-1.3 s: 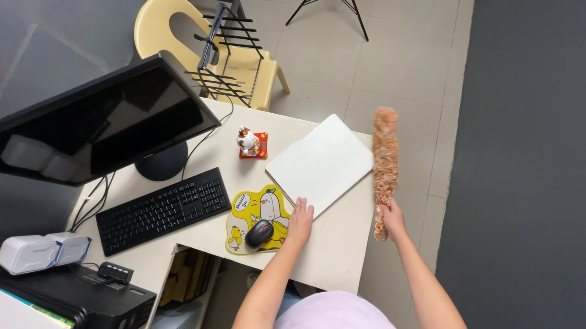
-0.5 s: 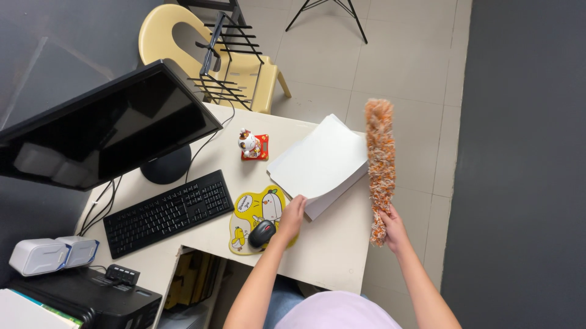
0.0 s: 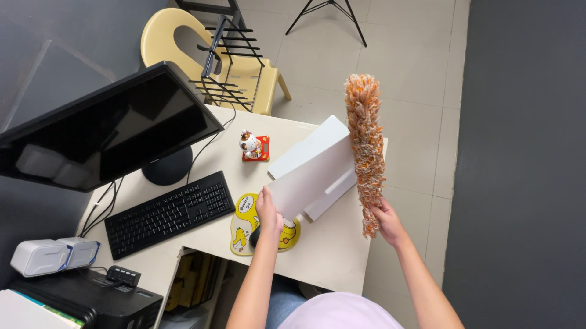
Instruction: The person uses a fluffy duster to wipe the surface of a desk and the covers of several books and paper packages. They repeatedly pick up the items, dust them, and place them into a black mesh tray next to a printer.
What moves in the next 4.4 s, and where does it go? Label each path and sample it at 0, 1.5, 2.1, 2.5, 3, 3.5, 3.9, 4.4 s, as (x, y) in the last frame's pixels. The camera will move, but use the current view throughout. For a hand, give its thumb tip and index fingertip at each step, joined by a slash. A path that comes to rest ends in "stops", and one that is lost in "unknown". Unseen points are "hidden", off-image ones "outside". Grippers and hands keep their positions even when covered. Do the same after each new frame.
orange fluffy duster: (367, 154) (325, 190) (304, 239) stops
cream-white file folder: (313, 179) (262, 200) (235, 258) outside outside outside (43, 293) (43, 293)
left hand: (264, 187)/(272, 184) (229, 229)/(224, 218) (160, 328)/(160, 324) outside outside outside outside (200, 299)/(206, 292)
right hand: (371, 206)/(367, 195) (340, 225)/(341, 211) (290, 210)/(277, 203) (194, 285)/(188, 246) outside/(87, 315) outside/(73, 319) (144, 321)/(122, 300) (293, 245)/(291, 220)

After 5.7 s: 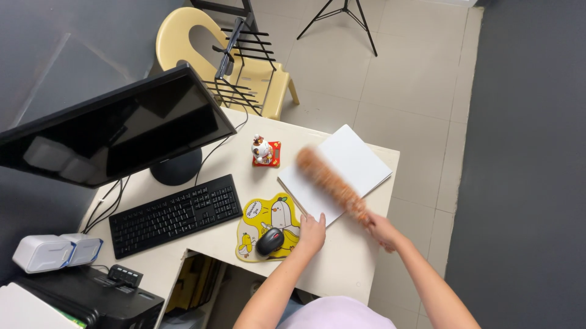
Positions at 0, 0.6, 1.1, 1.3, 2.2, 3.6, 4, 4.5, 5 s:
orange fluffy duster: (337, 189) (396, 171) (395, 179) (400, 175) (324, 214) (335, 228) (295, 238) stops
bright white file folder: (341, 169) (341, 169) (331, 165) (335, 163) (333, 194) (250, 230) (211, 295) outside outside
left hand: (320, 228)/(321, 213) (321, 222)/(324, 205) (320, 215)/(324, 203) (317, 207)/(319, 202) (289, 210)/(284, 201) (196, 265)/(198, 256) outside outside outside
right hand: (369, 227)/(364, 220) (389, 209)/(395, 197) (388, 215)/(395, 204) (391, 212)/(395, 200) (356, 245)/(347, 232) (339, 231)/(341, 219) (287, 233)/(269, 234) (182, 297)/(173, 271) (119, 321)/(111, 305)

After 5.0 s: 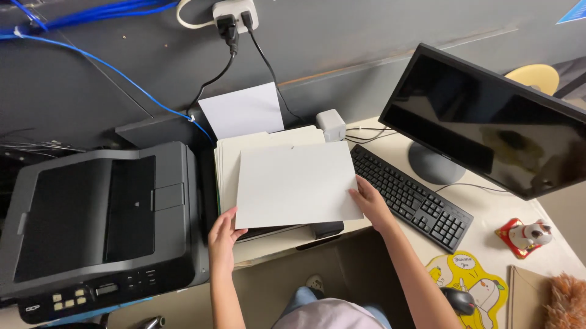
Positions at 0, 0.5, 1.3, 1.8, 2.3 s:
bright white file folder: (298, 185) (276, 175) stops
left hand: (227, 216)/(236, 208) (233, 214)/(225, 202) (267, 219)/(250, 193) (281, 216)/(274, 192) (279, 212)/(271, 187)
right hand: (349, 190)/(349, 177) (324, 180)/(330, 163) (311, 172)/(313, 152) (256, 140)/(258, 129) (253, 146)/(253, 135)

